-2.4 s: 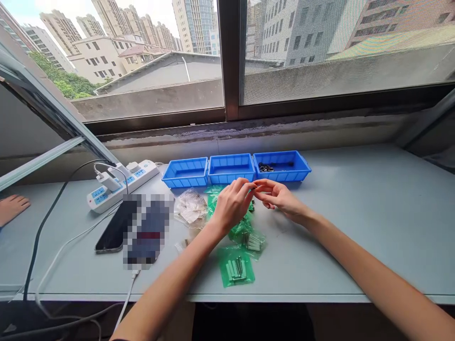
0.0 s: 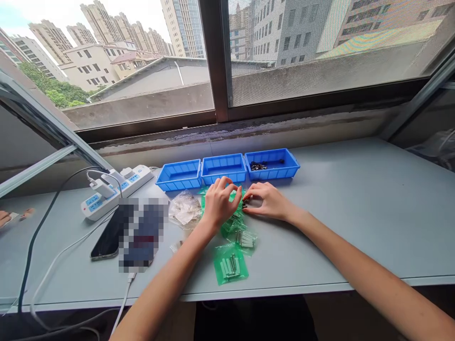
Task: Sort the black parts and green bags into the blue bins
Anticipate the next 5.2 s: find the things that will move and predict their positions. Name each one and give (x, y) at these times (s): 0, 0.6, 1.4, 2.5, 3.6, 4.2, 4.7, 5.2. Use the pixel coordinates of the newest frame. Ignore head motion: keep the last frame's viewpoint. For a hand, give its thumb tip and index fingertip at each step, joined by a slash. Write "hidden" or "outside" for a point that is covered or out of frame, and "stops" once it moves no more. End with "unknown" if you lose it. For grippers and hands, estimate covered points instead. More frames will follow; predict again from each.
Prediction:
small black part: (245, 203) (246, 199) (248, 190) (252, 184) hidden hidden hidden hidden
small black part: hidden hidden (257, 206) (257, 206) (257, 206) (252, 200) (243, 194) (244, 195)
left hand: (240, 187)/(236, 193) (242, 188)/(237, 195) (249, 194)/(243, 193) (244, 192)/(242, 189) (247, 195)/(243, 197) (242, 191)/(236, 190) (247, 199)/(244, 197) (248, 197)/(244, 196)
right hand: (244, 209)/(243, 204) (250, 203)/(248, 200) (245, 190)/(245, 187) (251, 184)/(250, 183) (258, 190)/(265, 185) (252, 201)/(251, 201) (242, 197)/(236, 191) (243, 196)/(240, 188)

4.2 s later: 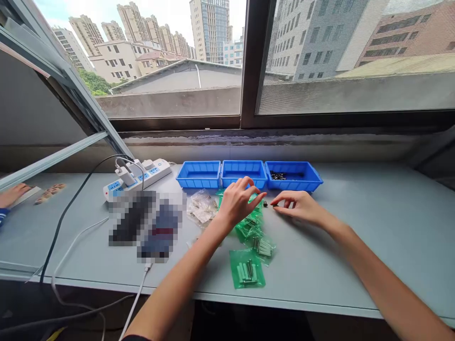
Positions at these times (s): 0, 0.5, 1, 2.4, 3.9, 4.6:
small black part: (274, 207) (268, 199) (271, 200) hidden hidden hidden
small black part: (265, 204) (265, 204) (265, 204) (265, 204) (265, 200) (272, 189)
left hand: (266, 196)/(257, 195) (269, 205)/(265, 203) (273, 203)/(267, 201) (57, 275)/(32, 256) (284, 307)/(289, 295) (274, 195)/(269, 191)
right hand: (272, 208)/(270, 207) (269, 202)/(258, 195) (270, 201)/(263, 193) (297, 179)/(294, 176) (268, 204)/(264, 203) (275, 188)/(268, 184)

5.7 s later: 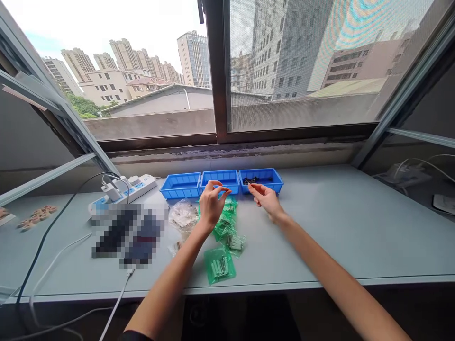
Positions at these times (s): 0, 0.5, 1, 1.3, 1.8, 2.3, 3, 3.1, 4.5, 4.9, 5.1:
small black part: (249, 186) (260, 180) hidden hidden hidden hidden hidden hidden hidden hidden hidden
green bag of screws and anchors: (220, 266) (220, 266) (220, 266) (219, 259) (226, 208) (240, 191) (238, 193) (238, 193) (226, 181) (220, 178) (221, 172)
left hand: (229, 190)/(229, 192) (229, 188)/(226, 195) (207, 181)/(211, 181) (207, 182)/(211, 181) (214, 182)/(218, 183) (239, 191)/(233, 190) (231, 193)/(232, 190) (227, 195)/(233, 190) (221, 181)/(221, 187) (213, 176)/(213, 179) (215, 172)/(215, 174)
right hand: (247, 186)/(247, 187) (260, 180)/(259, 180) (221, 243)/(218, 232) (219, 276)/(209, 249) (227, 209)/(227, 205) (237, 197)/(239, 189) (244, 191)/(241, 193) (246, 192)/(241, 195) (247, 187)/(244, 182) (236, 213)/(242, 218) (233, 222)/(242, 221)

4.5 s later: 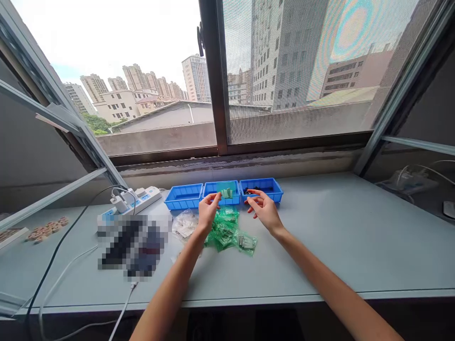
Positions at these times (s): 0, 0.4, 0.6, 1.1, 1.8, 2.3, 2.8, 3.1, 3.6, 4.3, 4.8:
green bag of screws and anchors: (227, 191) (220, 190) (221, 184) (225, 189) hidden hidden hidden hidden hidden hidden hidden
green bag of screws and anchors: (246, 243) (246, 243) (246, 243) (247, 245) (244, 204) (244, 203) (231, 189) (227, 189) hidden hidden hidden
green bag of screws and anchors: hidden hidden hidden hidden hidden hidden hidden hidden (231, 217) (235, 206) (239, 201)
left hand: (223, 191)/(223, 197) (215, 187)/(215, 190) (217, 183)/(217, 184) (224, 189)/(224, 185) (240, 204)/(241, 202) (239, 202)/(240, 200) (228, 190)/(229, 197) (223, 189)/(224, 195) (225, 189)/(224, 192) (232, 202)/(234, 202) (238, 200)/(236, 200)
right hand: (247, 197)/(245, 192) (238, 223)/(244, 228) (235, 233)/(244, 232) (239, 245)/(246, 236) (241, 207)/(243, 199) (248, 200)/(247, 203) (244, 196)/(244, 193) (249, 192)/(247, 191) (241, 216)/(235, 212) (241, 210)/(239, 204) (244, 202)/(244, 201)

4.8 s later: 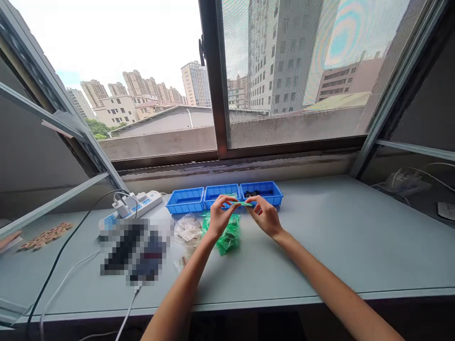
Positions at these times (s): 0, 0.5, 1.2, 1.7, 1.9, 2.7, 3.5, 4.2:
green bag of screws and anchors: (241, 204) (240, 196) (228, 193) (231, 196) (231, 196) hidden hidden hidden
green bag of screws and anchors: hidden hidden hidden (232, 223) (232, 223) (236, 205) (235, 201) (210, 194)
left hand: (239, 203)/(238, 203) (238, 202)/(235, 205) (225, 192)/(223, 186) (232, 198)/(233, 202) (234, 217)/(234, 219) (236, 207)/(233, 206) (235, 203)/(231, 207) (210, 196)/(212, 193)
right hand: (245, 205)/(245, 204) (246, 201)/(247, 193) (250, 206)/(244, 202) (241, 221)/(237, 215) (239, 229)/(234, 219) (242, 211)/(241, 207) (245, 205)/(245, 197) (245, 210)/(242, 207)

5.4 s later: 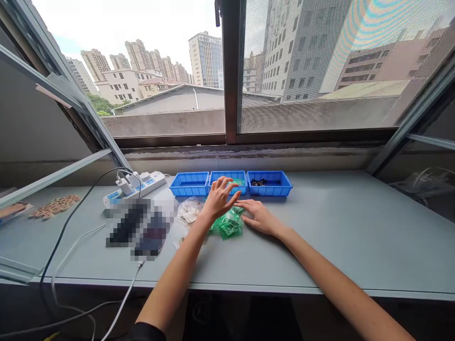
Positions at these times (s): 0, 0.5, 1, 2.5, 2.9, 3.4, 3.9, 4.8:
green bag of screws and anchors: (235, 214) (235, 214) (238, 212) (241, 191) (250, 191) (245, 188) (215, 179) hidden
left hand: (239, 192)/(238, 188) (238, 192)/(237, 193) (237, 196)/(234, 200) (242, 197)/(236, 196) (242, 197)/(244, 198) (244, 192)/(239, 195) (214, 181)/(215, 183) (224, 189)/(225, 187)
right hand: (242, 216)/(231, 206) (239, 214)/(236, 207) (239, 218)/(237, 204) (248, 195)/(245, 191) (259, 190)/(254, 199) (256, 185)/(255, 180) (251, 196)/(246, 191) (237, 228)/(230, 216)

